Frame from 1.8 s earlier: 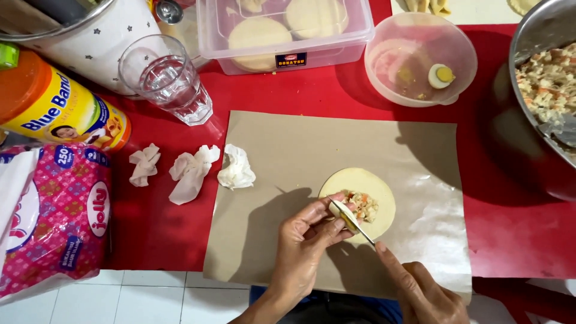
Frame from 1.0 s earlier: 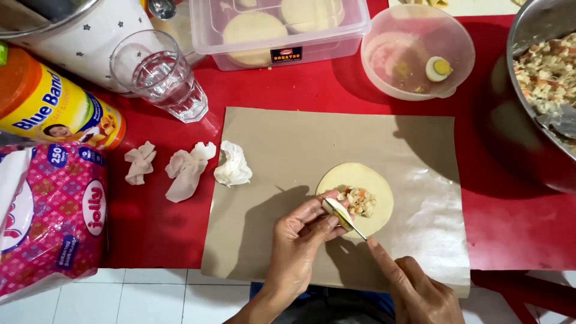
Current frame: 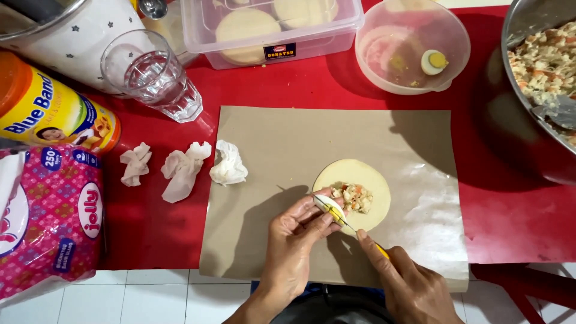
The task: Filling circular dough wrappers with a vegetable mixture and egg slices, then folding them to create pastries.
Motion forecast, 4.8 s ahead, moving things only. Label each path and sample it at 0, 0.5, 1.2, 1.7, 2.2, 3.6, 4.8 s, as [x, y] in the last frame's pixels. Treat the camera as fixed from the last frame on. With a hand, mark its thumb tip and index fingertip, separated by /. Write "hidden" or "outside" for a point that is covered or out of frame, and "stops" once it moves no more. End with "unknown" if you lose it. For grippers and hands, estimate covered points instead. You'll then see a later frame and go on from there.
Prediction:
knife with yellow handle: [358, 234] [359, 236] [369, 221] [377, 210] [379, 209] [415, 37] [447, 42]
boiled egg slice: [331, 205] [327, 210] [343, 204] hidden hidden [349, 197] [349, 197]
boiled egg slice: [331, 213] [327, 218] [328, 225] [326, 227] [342, 212] [384, 83] [407, 43]
left hand: [332, 214]/[332, 191] [326, 222]/[319, 195] [329, 227]/[327, 205] [328, 229]/[329, 212] [346, 215]/[345, 203] [388, 84]/[389, 68] [409, 41]/[408, 27]
right hand: [403, 270]/[365, 237] [408, 264]/[362, 239] [411, 254]/[388, 227] [415, 224]/[389, 205] [413, 220]/[387, 205] [412, 70]/[429, 47] [441, 91]/[452, 71]

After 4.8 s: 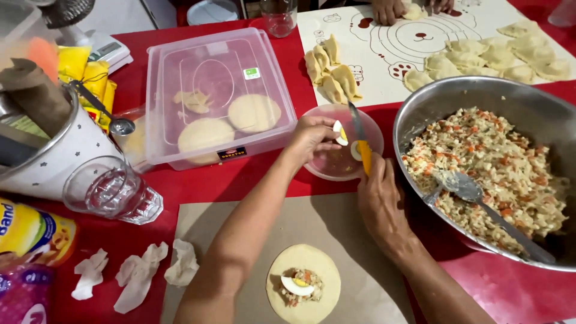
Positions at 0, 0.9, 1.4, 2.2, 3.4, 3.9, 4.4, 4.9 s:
knife with yellow handle: [361, 140] [359, 142] [356, 153] stops
crumpled white tissue: [182, 264] [182, 264] [180, 268] [255, 227] [282, 202] stops
left hand: [338, 135]/[337, 124] [337, 128]/[345, 117] [182, 267]/[178, 245] [241, 233]/[214, 184] [284, 250]/[289, 241] [293, 253]/[294, 249] [281, 323]/[273, 299] [287, 319]/[287, 304]
right hand: [366, 176]/[372, 159] [355, 182]/[364, 153] [325, 193]/[313, 182] [246, 236]/[238, 226] [308, 254]/[307, 242] [304, 255]/[301, 245] outside/[353, 314] [302, 322]/[301, 318]

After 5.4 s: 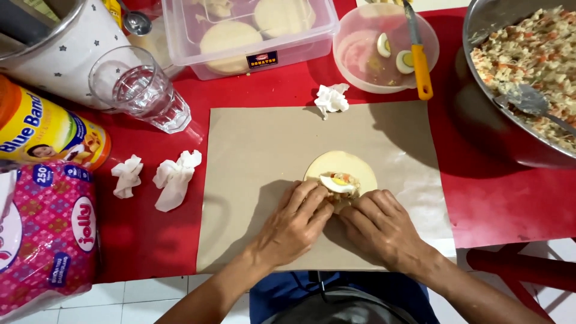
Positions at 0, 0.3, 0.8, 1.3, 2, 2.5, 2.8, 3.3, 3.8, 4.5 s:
left hand: [326, 209]/[327, 206] [328, 210]/[329, 203] [332, 203]/[335, 168] [331, 203]/[335, 168] [327, 196]/[332, 157] [336, 202]/[351, 151] [345, 201]/[370, 171] [364, 217]/[376, 223] [364, 207]/[372, 200] [324, 112]/[321, 83]
right hand: [345, 217]/[340, 211] [348, 214]/[346, 202] [338, 206]/[337, 172] [337, 200]/[337, 173] [356, 202]/[348, 168] [351, 204]/[341, 165] [356, 204]/[348, 174] [356, 208]/[349, 180] [352, 201]/[353, 146] [352, 124]/[343, 98]

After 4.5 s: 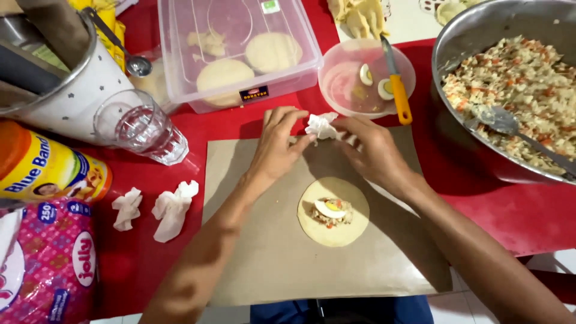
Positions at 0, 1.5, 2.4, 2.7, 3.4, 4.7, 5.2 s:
boiled egg slice: [330, 209] [330, 209] [330, 209] [330, 209] hidden [326, 196] hidden
crumpled white tissue: [321, 126] [337, 139] [266, 120] [275, 109] stops
round dough wrapper with filling: [333, 212] [333, 212] [333, 212] [331, 207] [332, 203] [330, 197] [327, 198]
left hand: [312, 138]/[308, 112] [285, 159]/[301, 141] [247, 137]/[260, 126] [285, 190]/[283, 178] [320, 222]/[320, 224] [327, 184]/[330, 178] [334, 205]/[335, 176]
right hand: [339, 148]/[329, 124] [362, 158]/[349, 129] [343, 251]/[332, 239] [338, 239]/[332, 233] [336, 231]/[330, 223] [338, 204]/[337, 206] [339, 203]/[338, 200]

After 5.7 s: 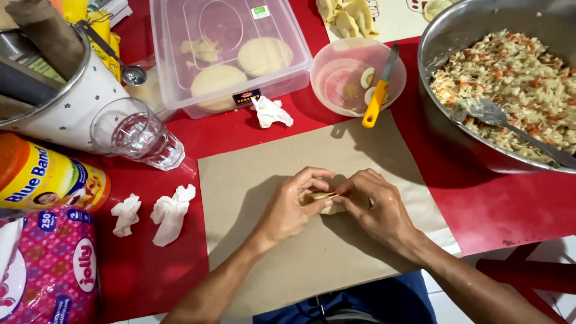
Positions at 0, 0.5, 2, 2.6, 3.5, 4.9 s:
left hand: [333, 206]/[335, 176] [328, 203]/[334, 175] [331, 202]/[331, 195] [331, 202]/[333, 198] [333, 208]/[337, 194] [323, 209]/[325, 208]
right hand: [337, 200]/[337, 195] [339, 202]/[339, 197] [346, 204]/[358, 198] [345, 208]/[354, 204] [339, 206]/[338, 204] [336, 206]/[330, 203]

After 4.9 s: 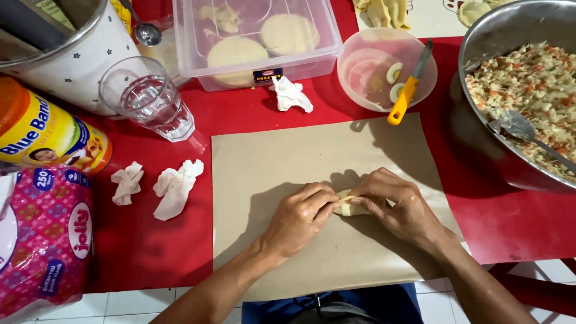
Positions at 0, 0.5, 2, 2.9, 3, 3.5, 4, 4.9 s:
round dough wrapper with filling: [347, 203] [343, 205] [360, 204] [355, 203] [350, 204] [326, 202] [332, 204] [355, 207]
left hand: [337, 201]/[339, 200] [335, 211]/[333, 201] [353, 198]/[360, 198] [362, 207]/[366, 192] [348, 215]/[352, 182] [323, 209]/[325, 197] [322, 205]/[323, 203] [333, 210]/[337, 202]
right hand: [353, 200]/[347, 196] [346, 201]/[343, 197] [367, 208]/[363, 195] [373, 210]/[373, 204] [375, 211]/[376, 199] [332, 207]/[331, 200] [335, 204]/[332, 199] [351, 212]/[343, 196]

